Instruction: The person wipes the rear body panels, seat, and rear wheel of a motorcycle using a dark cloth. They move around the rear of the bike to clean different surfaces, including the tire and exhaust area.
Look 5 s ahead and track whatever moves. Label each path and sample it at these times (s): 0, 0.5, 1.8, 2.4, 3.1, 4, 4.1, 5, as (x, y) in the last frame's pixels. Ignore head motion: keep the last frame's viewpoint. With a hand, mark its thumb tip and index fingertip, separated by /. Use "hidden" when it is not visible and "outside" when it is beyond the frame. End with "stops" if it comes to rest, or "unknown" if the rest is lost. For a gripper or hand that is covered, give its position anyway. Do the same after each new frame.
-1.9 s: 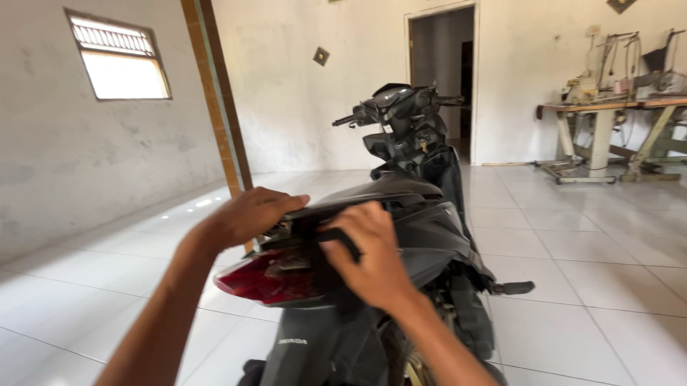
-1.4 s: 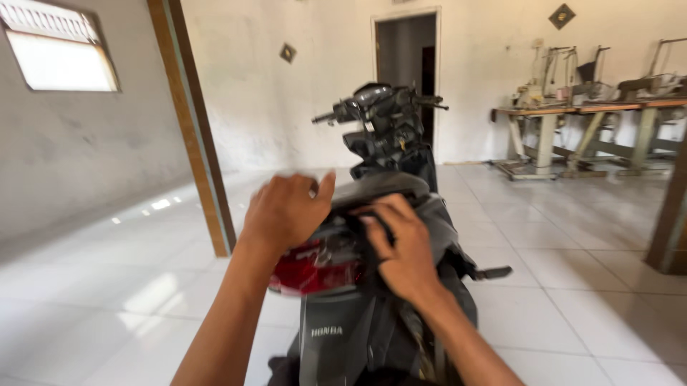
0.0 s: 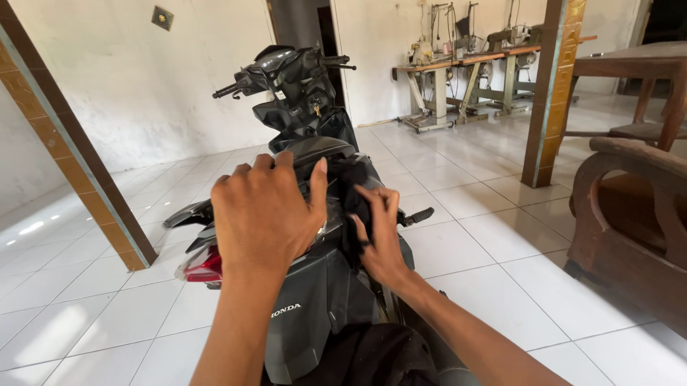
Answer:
black wiping cloth: (356, 204) (323, 291) (351, 233) (371, 202) (360, 182) (389, 177) (395, 178) (376, 158)
left hand: (317, 163)/(280, 184) (337, 166)/(291, 168) (289, 158)/(241, 181) (271, 160)/(229, 195) (274, 166)/(239, 191) (340, 166)/(303, 145) (357, 164)/(323, 142) (360, 166)/(340, 147)
right hand: (358, 226)/(354, 187) (340, 318)/(328, 300) (353, 269)/(341, 258) (381, 200)/(369, 184) (357, 205)/(349, 185) (393, 193)/(387, 179) (398, 193)/(394, 178) (377, 168)/(369, 158)

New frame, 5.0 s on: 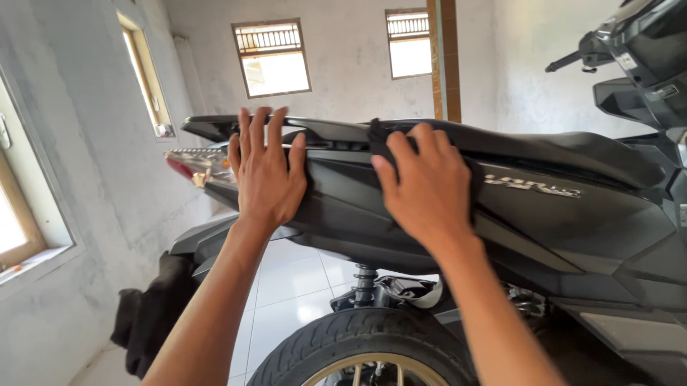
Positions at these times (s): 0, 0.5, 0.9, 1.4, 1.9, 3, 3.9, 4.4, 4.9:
black wiping cloth: (413, 155) (448, 172) (263, 145) (313, 172) (304, 140) (342, 192) (393, 269) (354, 264) (477, 272)
left hand: (301, 139)/(282, 111) (258, 129)/(266, 107) (185, 112)/(216, 107) (220, 175)/(206, 150) (250, 165)/(241, 146) (207, 279)/(213, 262) (187, 304)/(213, 298) (224, 303)/(248, 299) (260, 311)/(278, 304)
right hand: (380, 165)/(395, 151) (431, 165)/(447, 151) (219, 170)/(222, 146) (308, 195)/(297, 161) (297, 144)/(297, 122) (322, 224)/(332, 211) (418, 281)/(399, 276) (374, 282)/(358, 273) (494, 299)/(489, 293)

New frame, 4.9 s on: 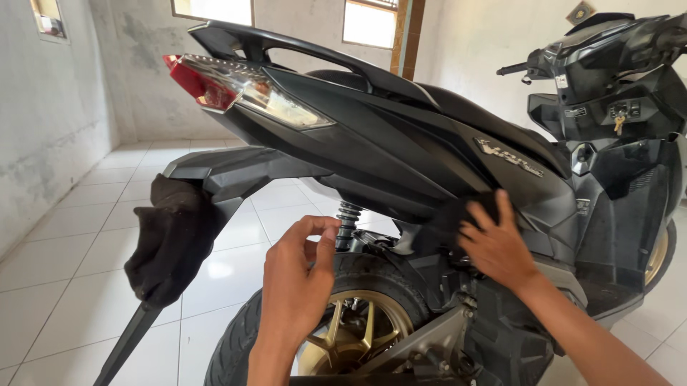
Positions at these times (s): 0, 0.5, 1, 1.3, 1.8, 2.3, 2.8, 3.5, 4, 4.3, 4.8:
black wiping cloth: (456, 223) (433, 202) (441, 284) (409, 264) (409, 264) (438, 272) (445, 268) (443, 264) (431, 273) (408, 272) (468, 290)
left hand: (331, 230)/(338, 227) (339, 248)/(345, 246) (344, 263)/(350, 263) (354, 262)/(359, 259) (374, 259)/(376, 257) (389, 275)/(396, 271) (386, 302)/(393, 298) (390, 305)/(395, 302) (377, 305)/(380, 306) (376, 304)/(380, 300) (364, 313)/(371, 306)
right hand: (468, 243)/(464, 239) (441, 216)/(436, 201) (441, 287)/(449, 264) (411, 258)/(411, 246) (392, 247)/(394, 247) (431, 301)/(428, 271) (443, 280)/(452, 261) (434, 272)/(455, 254) (418, 293)/(424, 272) (412, 288)/(414, 256) (466, 313)/(455, 288)

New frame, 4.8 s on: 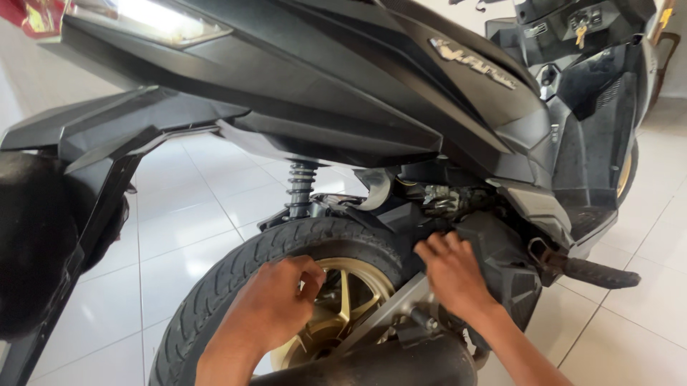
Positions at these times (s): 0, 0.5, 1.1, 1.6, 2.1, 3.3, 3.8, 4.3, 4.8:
black wiping cloth: (433, 244) (419, 274) (304, 353) outside (187, 382) outside (18, 139) (65, 111) (14, 146)
left hand: (308, 293)/(318, 284) (305, 301)/(314, 298) (251, 304)/(268, 290) (259, 322)/(255, 336) (95, 368)/(93, 379) outside outside outside outside
right hand: (433, 269)/(419, 244) (432, 289)/(409, 273) (311, 371)/(318, 344) outside/(265, 353) outside/(186, 360) outside (19, 168)/(23, 148) (72, 133)/(71, 118) outside/(9, 140)

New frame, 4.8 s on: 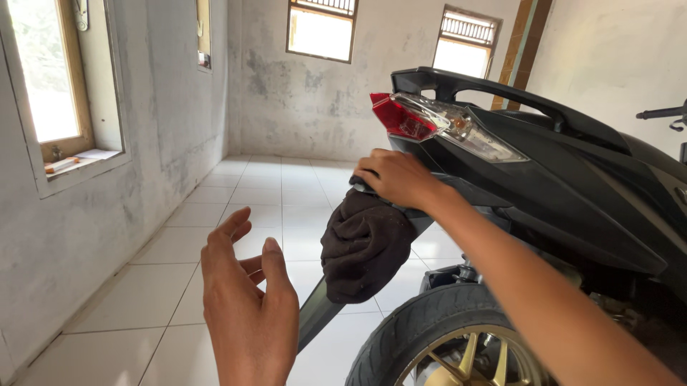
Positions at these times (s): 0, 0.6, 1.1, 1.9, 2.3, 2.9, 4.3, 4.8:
black wiping cloth: (367, 180) (412, 168) (402, 169) (401, 94) (456, 109) (623, 163) outside (659, 167)
left hand: (270, 242)/(241, 211) (292, 235)/(266, 198) (297, 224)/(268, 198) (286, 224)/(260, 209) (319, 223)/(305, 201) (519, 226)/(509, 197) (662, 120)/(618, 105) (649, 127)/(613, 113)
right hand: (362, 176)/(360, 175) (421, 188)/(412, 171) (402, 179)/(398, 166) (401, 123)/(387, 107) (455, 159)/(436, 135) (596, 188)/(598, 152) outside (658, 184)/(651, 158)

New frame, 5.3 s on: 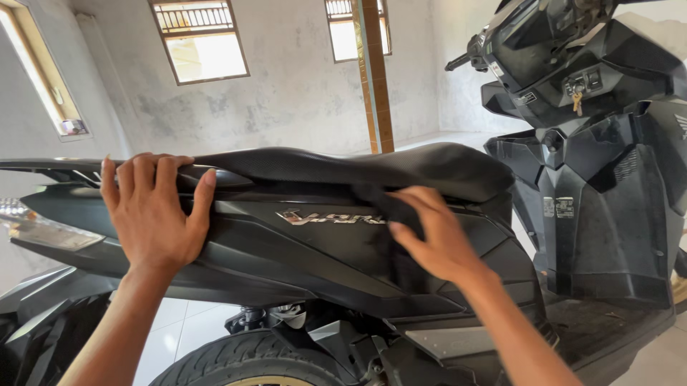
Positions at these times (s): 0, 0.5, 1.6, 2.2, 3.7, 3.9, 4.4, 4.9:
black wiping cloth: (403, 225) (451, 229) (440, 249) (400, 244) (407, 245) (315, 241) (406, 254) (249, 252)
left hand: (211, 175)/(184, 170) (214, 173)/(186, 168) (178, 176)/(157, 164) (198, 174)/(177, 165) (204, 180)/(184, 169) (205, 180)/(184, 168) (202, 185)/(179, 161) outside
right hand: (395, 229)/(394, 197) (444, 221)/(453, 205) (432, 230)/(461, 207) (392, 213)/(412, 194) (391, 232)/(446, 225) (270, 239)/(340, 210) (384, 250)/(446, 236) (218, 285)/(256, 231)

